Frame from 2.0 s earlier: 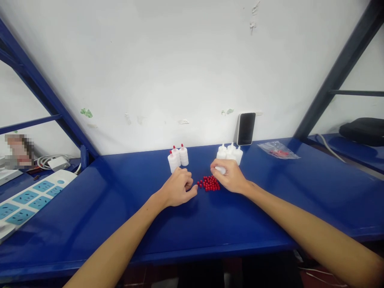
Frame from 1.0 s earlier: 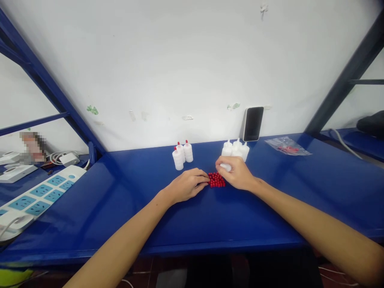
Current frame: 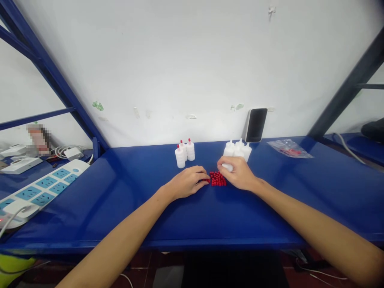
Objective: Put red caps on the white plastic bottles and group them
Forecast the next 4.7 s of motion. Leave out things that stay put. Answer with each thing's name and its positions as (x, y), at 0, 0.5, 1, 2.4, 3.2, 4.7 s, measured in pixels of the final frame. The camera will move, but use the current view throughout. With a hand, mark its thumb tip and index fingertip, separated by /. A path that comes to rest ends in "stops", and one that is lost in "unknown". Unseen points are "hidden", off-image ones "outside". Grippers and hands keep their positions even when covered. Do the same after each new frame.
left hand: (208, 183)/(212, 181) (206, 183)/(211, 180) (208, 189)/(207, 178) (210, 185)/(203, 181) (210, 184)/(199, 182) (197, 173)/(196, 179)
right hand: (220, 167)/(219, 171) (221, 168)/(219, 171) (221, 167)/(219, 171) (222, 167)/(219, 170) (221, 168)/(220, 171) (194, 168)/(206, 177)

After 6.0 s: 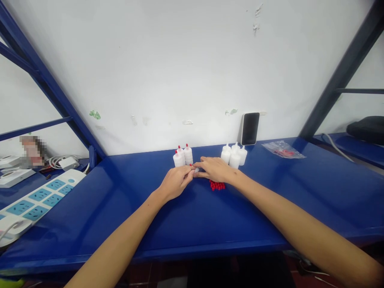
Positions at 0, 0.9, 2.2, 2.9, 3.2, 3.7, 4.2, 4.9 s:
left hand: (193, 172)/(195, 177) (195, 177)/(189, 184) (199, 184)/(188, 192) (198, 185)/(187, 192) (197, 183)/(186, 189) (184, 169)/(181, 178) (180, 167)/(175, 177) (183, 165)/(178, 178)
right hand: (192, 175)/(193, 168) (194, 173)/(197, 179) (203, 154)/(197, 160) (190, 163)/(197, 168) (188, 163)/(197, 166) (193, 168)/(195, 166) (182, 185)/(188, 180) (197, 157)/(201, 161)

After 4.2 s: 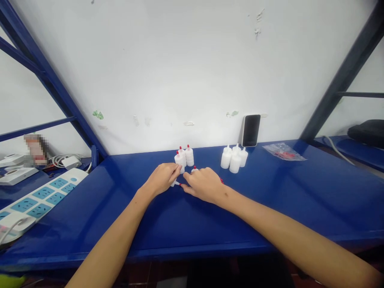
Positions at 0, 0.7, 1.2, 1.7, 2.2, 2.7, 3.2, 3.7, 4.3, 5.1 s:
left hand: (182, 168)/(176, 178) (184, 166)/(179, 178) (195, 180)/(184, 186) (199, 183)/(188, 184) (201, 186)/(189, 187) (203, 192)/(187, 191) (200, 189)/(187, 187) (199, 187)/(187, 186) (194, 183)/(195, 183) (192, 185)/(192, 184)
right hand: (183, 185)/(189, 181) (199, 158)/(202, 162) (194, 162)/(200, 164) (192, 177)/(188, 175) (194, 184)/(187, 177) (206, 163)/(201, 161) (202, 154)/(199, 159) (207, 158)/(201, 159) (203, 153)/(200, 161) (189, 169)/(191, 166)

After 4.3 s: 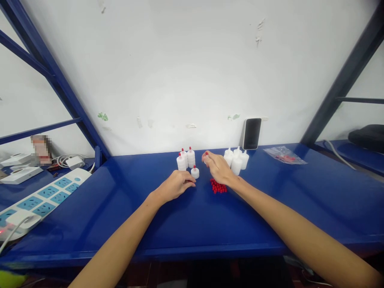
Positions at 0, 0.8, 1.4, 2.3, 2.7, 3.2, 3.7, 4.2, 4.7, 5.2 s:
left hand: (196, 185)/(197, 185) (195, 186)/(194, 186) (197, 179)/(198, 177) (201, 182)/(199, 167) (203, 193)/(198, 191) (204, 192)/(201, 190) (201, 174)/(199, 172) (208, 186)/(209, 175) (193, 173)/(195, 161) (194, 172)/(192, 153)
right hand: (205, 155)/(203, 163) (192, 171)/(193, 168) (199, 176)/(195, 171) (206, 166)/(213, 173) (208, 158)/(202, 160) (196, 159)/(196, 165) (202, 157)/(194, 153) (203, 156)/(197, 154) (198, 162)/(197, 164) (195, 170)/(197, 167)

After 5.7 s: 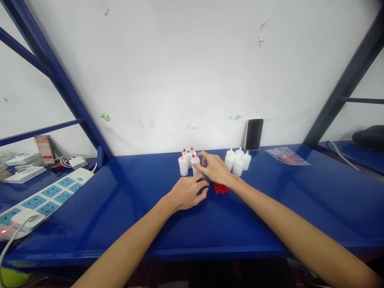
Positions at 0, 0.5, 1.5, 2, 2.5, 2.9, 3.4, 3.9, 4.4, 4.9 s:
white plastic bottle: (238, 166) (239, 168) (240, 174) (237, 171) (223, 156) (226, 165) stops
left hand: (206, 190)/(209, 187) (197, 182)/(199, 176) (209, 189)/(216, 180) (214, 189)/(221, 180) (212, 185)/(220, 178) (208, 175)/(210, 177) (218, 175)/(214, 177) (217, 176)/(218, 177) (218, 178)/(218, 180) (213, 176)/(214, 179)
right hand: (195, 164)/(195, 158) (204, 159)/(206, 156) (242, 170)/(244, 168) (231, 174)/(227, 170) (219, 159)/(212, 158) (223, 168)/(216, 166) stops

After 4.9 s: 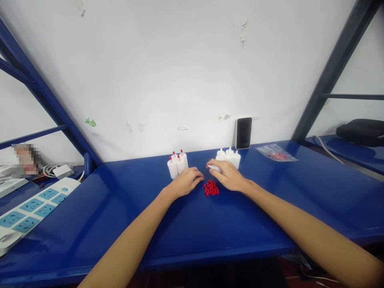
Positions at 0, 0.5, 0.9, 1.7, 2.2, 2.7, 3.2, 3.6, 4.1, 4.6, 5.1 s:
white plastic bottle: (215, 169) (213, 170) (208, 174) (192, 175) (190, 178) (190, 180) (190, 182) (191, 181) (190, 177) (190, 172) (190, 172)
small red cap: hidden (199, 173) (202, 172) (187, 170) (196, 172) hidden hidden hidden (189, 171) (189, 168) (189, 168)
left hand: (203, 178)/(205, 181) (199, 176)/(201, 173) (202, 174)/(203, 171) (192, 172)/(191, 172) (198, 174)/(198, 170) (204, 182)/(208, 178) (195, 169)/(193, 166) (191, 175)/(193, 173) (196, 183)/(196, 182) (201, 187)/(206, 185) (202, 191)/(209, 191)
right hand: (211, 169)/(206, 168) (210, 172)/(206, 172) (205, 176)/(205, 177) (201, 173)/(208, 171) (205, 172)/(211, 184) (203, 178)/(205, 184) (202, 168)/(202, 171) (215, 166)/(212, 164) (213, 168)/(213, 172) (216, 163)/(215, 172) (212, 166)/(213, 173)

